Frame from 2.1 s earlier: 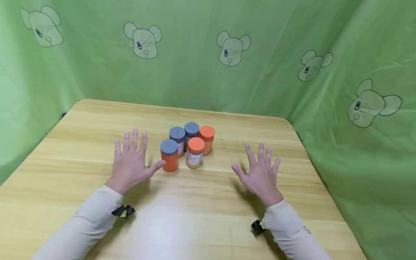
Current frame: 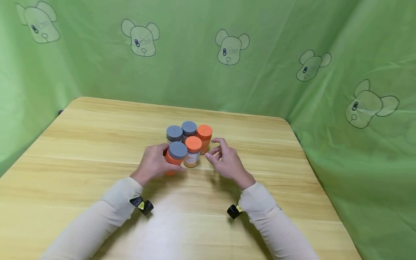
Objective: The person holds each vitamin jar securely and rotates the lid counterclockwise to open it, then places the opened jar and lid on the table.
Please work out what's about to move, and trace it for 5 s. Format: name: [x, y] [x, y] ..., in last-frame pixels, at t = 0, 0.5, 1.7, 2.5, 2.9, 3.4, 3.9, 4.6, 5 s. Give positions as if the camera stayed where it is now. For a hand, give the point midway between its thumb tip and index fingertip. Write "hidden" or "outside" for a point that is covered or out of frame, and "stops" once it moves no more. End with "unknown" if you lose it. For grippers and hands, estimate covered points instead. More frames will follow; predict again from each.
orange vitamin jar: [173, 162] [185, 162] [198, 162] [200, 164] stops
gray jar lid: [177, 150] [194, 156] [209, 156] [214, 154] [217, 156] [216, 157] stops
left hand: [190, 159] [199, 162] [210, 163] [213, 163] [215, 166] stops
right hand: [219, 147] [216, 147] [214, 156] [218, 153] stops

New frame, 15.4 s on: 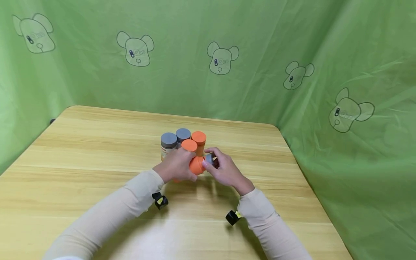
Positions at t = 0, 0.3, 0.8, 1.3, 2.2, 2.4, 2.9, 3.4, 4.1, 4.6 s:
orange vitamin jar: [193, 168] [193, 167] [197, 168] [199, 169] [201, 169] [200, 169] [201, 169] [190, 170] [156, 163] [150, 156]
gray jar lid: [209, 160] [214, 158] [226, 159] [234, 161] [247, 166] [250, 166] [254, 166] stops
left hand: [205, 170] [205, 169] [209, 169] [211, 170] [213, 170] [213, 170] [214, 169] [205, 167] [172, 161] [164, 153]
right hand: [214, 157] [218, 155] [229, 158] [243, 165] [257, 170] [260, 170] stops

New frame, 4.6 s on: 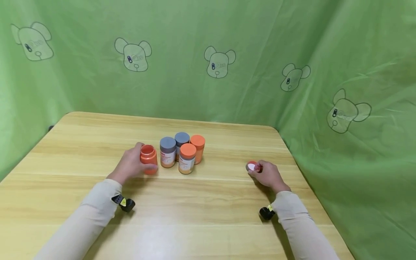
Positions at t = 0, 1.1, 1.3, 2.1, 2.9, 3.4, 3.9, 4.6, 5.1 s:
white-labeled jar with orange lid: [187, 159] [187, 159] [187, 159] [189, 163] [193, 164] [195, 169] [196, 170] [198, 173] [197, 173]
left hand: [163, 157] [166, 148] [174, 148] [196, 162] [197, 163] [200, 165] [206, 170] stops
right hand: [262, 170] [239, 152] [228, 151] [200, 152] [200, 154] [202, 160] [204, 162] stops

